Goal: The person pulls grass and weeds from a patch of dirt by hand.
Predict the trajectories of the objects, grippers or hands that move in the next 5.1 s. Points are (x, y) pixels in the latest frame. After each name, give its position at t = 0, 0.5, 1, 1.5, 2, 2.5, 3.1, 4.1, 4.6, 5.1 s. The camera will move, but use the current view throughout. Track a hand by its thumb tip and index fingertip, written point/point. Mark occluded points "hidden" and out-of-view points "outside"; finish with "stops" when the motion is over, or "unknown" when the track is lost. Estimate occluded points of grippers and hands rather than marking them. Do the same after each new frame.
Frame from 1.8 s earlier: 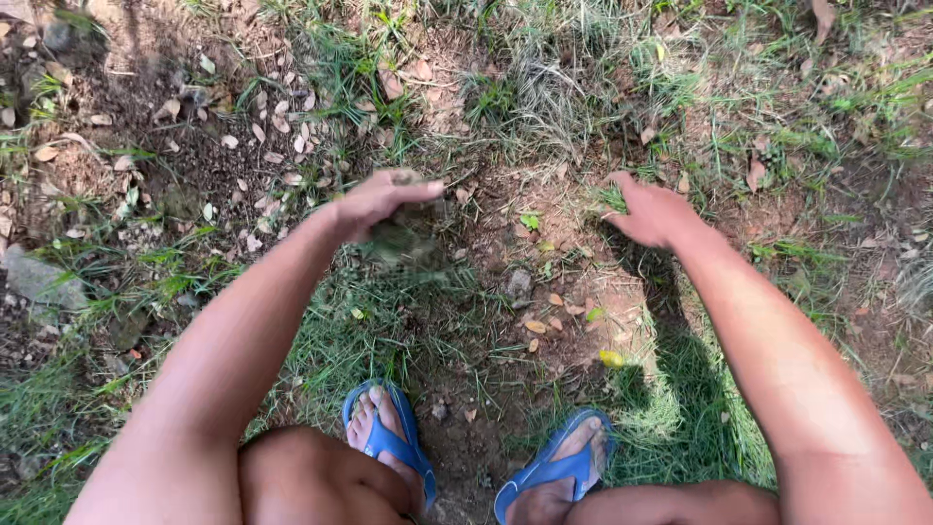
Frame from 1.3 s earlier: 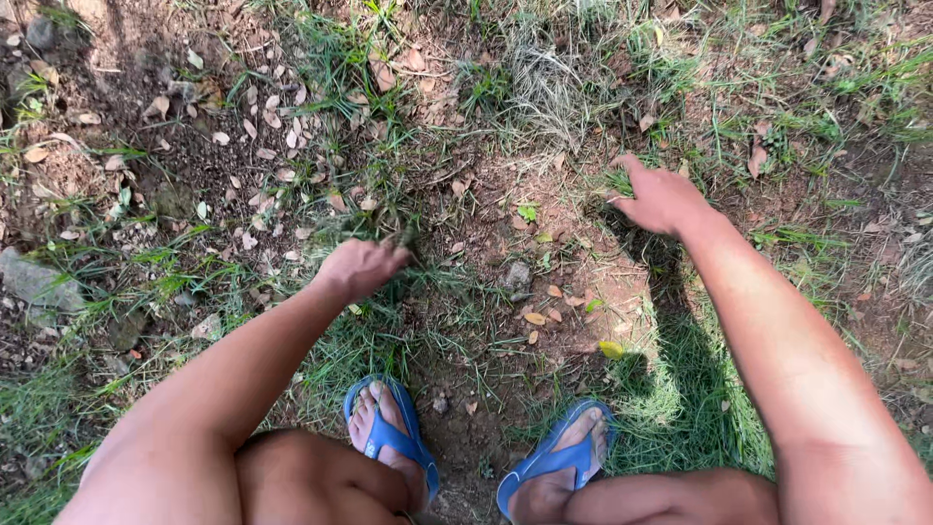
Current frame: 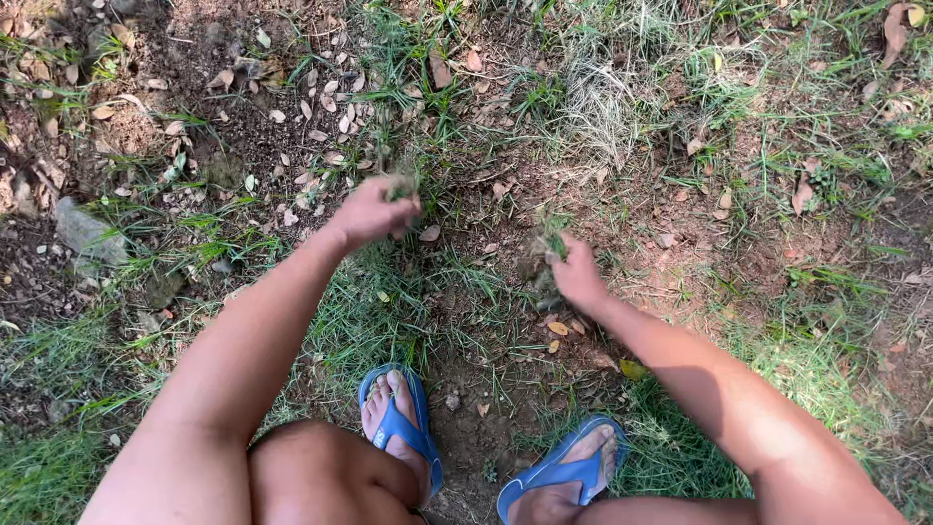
handful of grass with soil: (401, 190) (412, 245) (414, 256) (423, 255) (419, 255) (418, 178) (429, 147) (426, 98) (449, 102) (404, 79)
handful of green grass: (554, 241) (629, 212) (622, 259) (661, 203) (563, 227) (631, 192) (622, 229) (510, 141) (571, 119) (532, 90)
left hand: (417, 210)/(419, 209) (420, 274)/(406, 270) (427, 277)/(403, 279) (438, 279)/(404, 281) (429, 275)/(414, 284) (416, 187)/(413, 184) (450, 164)/(430, 139) (451, 126)/(443, 103) (452, 120)/(445, 119) (423, 84)/(425, 98)
right hand: (538, 267)/(531, 251) (621, 227)/(620, 218) (619, 281)/(636, 261) (644, 211)/(651, 207) (572, 248)/(578, 229) (603, 208)/(616, 199) (605, 255)/(613, 245) (494, 157)/(502, 159) (551, 120)/(563, 118) (527, 119)/(541, 106)

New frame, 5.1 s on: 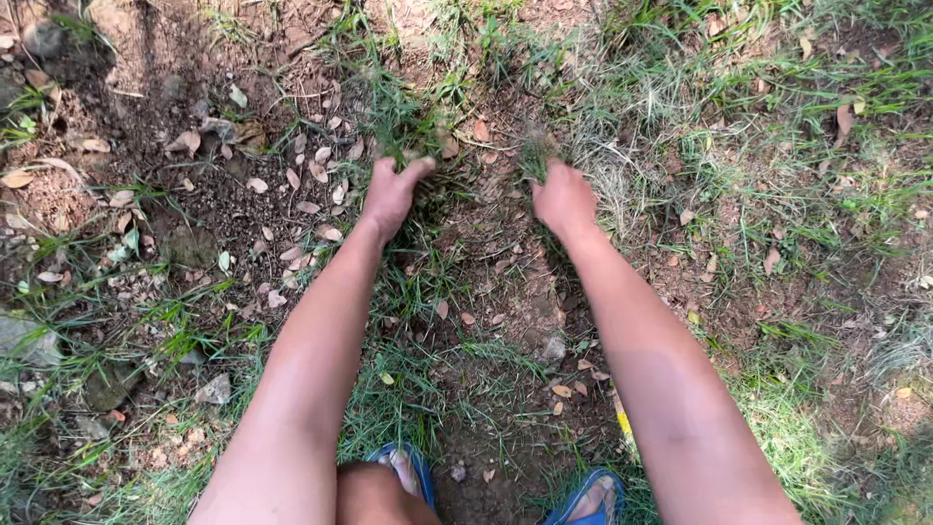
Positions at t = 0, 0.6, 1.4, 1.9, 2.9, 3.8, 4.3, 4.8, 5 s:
handful of grass with soil: (410, 155) (445, 180) (423, 176) (393, 287) (367, 260) (360, 245) (387, 295) (391, 287) (388, 277)
handful of green grass: (536, 160) (608, 214) (510, 204) (533, 252) (454, 270) (508, 254) (480, 264) (445, 274) (425, 272)
left hand: (433, 163)/(431, 173) (456, 208)/(446, 175) (443, 163)/(425, 165) (401, 316)/(392, 277) (383, 271)/(391, 257) (373, 246)/(369, 241) (401, 316)/(399, 282) (392, 303)/(403, 284) (391, 296)/(388, 283)
right hand: (532, 191)/(544, 175) (644, 191)/(629, 189) (479, 232)/(482, 219) (505, 243)/(513, 233) (450, 290)/(454, 281) (491, 270)/(489, 251) (472, 289)/(467, 271) (449, 299)/(439, 278) (425, 292)/(429, 275)

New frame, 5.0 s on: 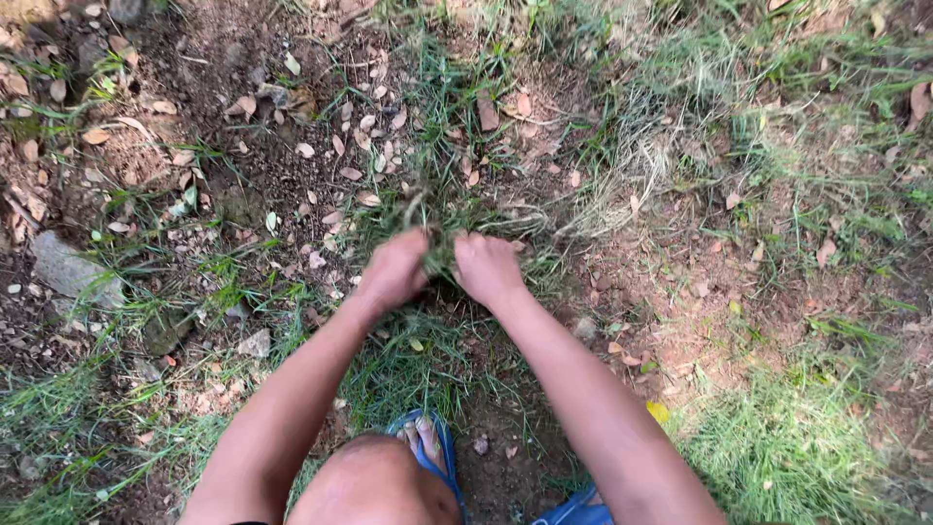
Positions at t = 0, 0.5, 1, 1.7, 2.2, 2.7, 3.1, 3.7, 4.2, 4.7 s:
handful of grass with soil: (423, 254) (382, 215) (433, 259) (458, 238) (575, 289) (575, 291) (576, 281) (617, 302) (624, 285) (591, 283)
handful of green grass: (459, 251) (506, 230) (586, 264) (688, 292) (660, 278) (761, 323) (657, 293) (766, 367) (797, 341) (663, 357)
left hand: (425, 273)/(422, 260) (408, 222)/(401, 210) (426, 279)/(447, 259) (475, 260)/(485, 255) (579, 314)/(574, 297) (570, 303)/(569, 298) (596, 294)/(579, 295) (618, 303)/(631, 294) (645, 275)/(630, 264) (595, 223)/(594, 236)
right hand: (458, 270)/(463, 254) (483, 246)/(480, 249) (555, 233)/(577, 236) (667, 340)/(673, 303) (641, 301)/(647, 309) (725, 334)/(736, 325) (631, 331)/(639, 317) (798, 334)/(782, 327) (762, 342)/(772, 347) (651, 387)/(649, 377)

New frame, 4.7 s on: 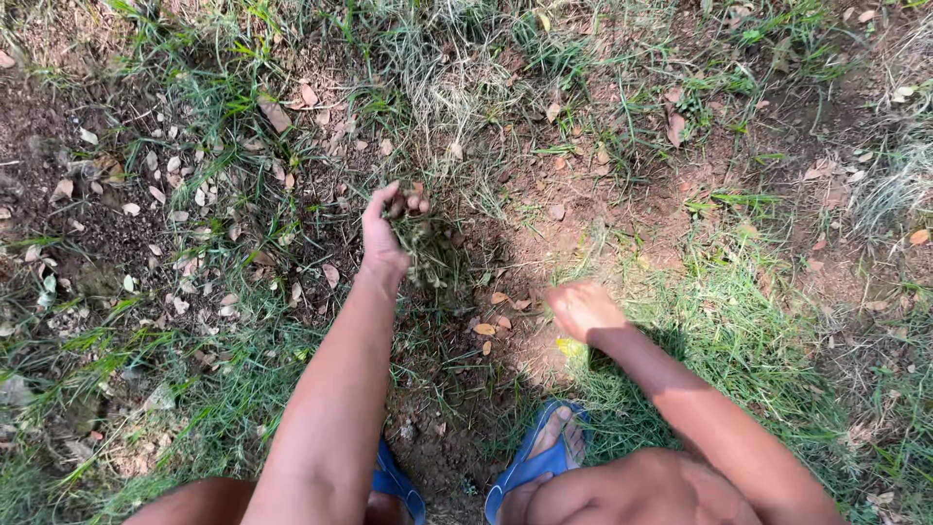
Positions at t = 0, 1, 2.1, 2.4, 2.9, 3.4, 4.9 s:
handful of grass with soil: (418, 241) (420, 300) (360, 295) (312, 280) (350, 305) (305, 347) (362, 296)
handful of green grass: (569, 289) (619, 285) (470, 304) (441, 301) (440, 290) (474, 250) (562, 194)
left hand: (395, 181)/(402, 194) (403, 312)/(399, 318) (357, 316)/(341, 312) (322, 291)/(302, 284) (360, 341)/(344, 300) (320, 342)/(328, 356) (375, 328)/(368, 308)
right hand: (564, 322)/(562, 313) (628, 267)/(608, 271) (460, 333)/(445, 323) (447, 321)/(459, 320) (436, 314)/(436, 310) (456, 263)/(446, 259) (536, 191)/(546, 182)

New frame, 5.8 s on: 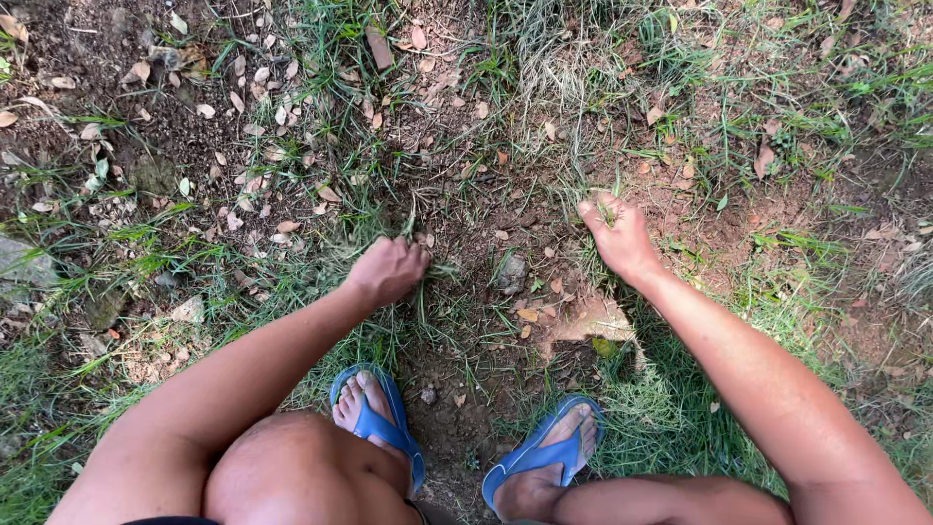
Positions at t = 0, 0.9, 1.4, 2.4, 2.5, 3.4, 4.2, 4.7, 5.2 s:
handful of grass with soil: (413, 257) (471, 268) (456, 263) hidden hidden hidden hidden hidden hidden
handful of green grass: (604, 213) (580, 250) (570, 258) (752, 343) (743, 343) hidden hidden hidden hidden
tuft of green grass: hidden hidden hidden hidden hidden (336, 314) (330, 297) (341, 303) (349, 352)
left hand: (400, 269)/(408, 259) (451, 279)/(459, 261) (448, 208)/(458, 216) (319, 136)/(323, 150) (317, 142)/(320, 153) (330, 265)/(329, 256) (298, 329)/(302, 339) outside/(225, 510) (344, 356)/(334, 313)
right hand: (586, 204)/(583, 204) (581, 266)/(570, 236) (555, 206)/(564, 204) (703, 388)/(724, 360) (668, 401)/(707, 367) (474, 282)/(472, 276) (340, 304)/(354, 281) (359, 303)/(384, 296) (379, 364)/(381, 356)

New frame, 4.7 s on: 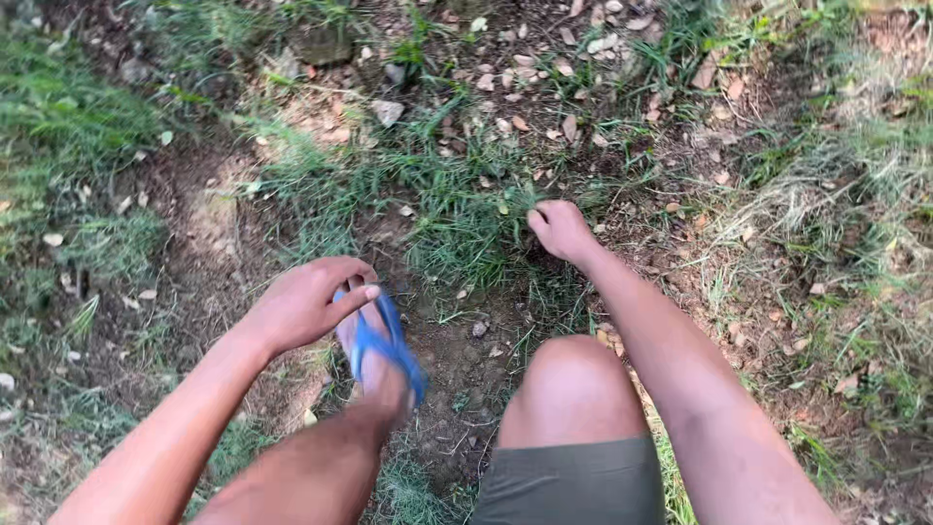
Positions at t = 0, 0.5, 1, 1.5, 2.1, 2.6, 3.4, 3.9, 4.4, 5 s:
tuft of green grass: (522, 211) (503, 250) (507, 215) (498, 203) (517, 206) (534, 204) (511, 209) (510, 218) (519, 218) (519, 223)
left hand: (373, 290)/(372, 282) (478, 249)/(504, 213) (464, 149)/(463, 135) (483, 191)/(508, 186) (500, 237)/(473, 228) (501, 236)/(491, 234) (494, 232)/(484, 236) (492, 227)/(493, 229) (491, 269)/(493, 221) (498, 244)/(487, 234)
right hand: (530, 223)/(546, 234) (511, 278)/(513, 273) (505, 243)/(511, 251) (484, 234)/(481, 223) (536, 220)/(541, 221) (548, 191)/(551, 198) (523, 211)/(531, 210) (527, 223)/(532, 220) (530, 235)/(534, 220) (532, 226)/(537, 231)

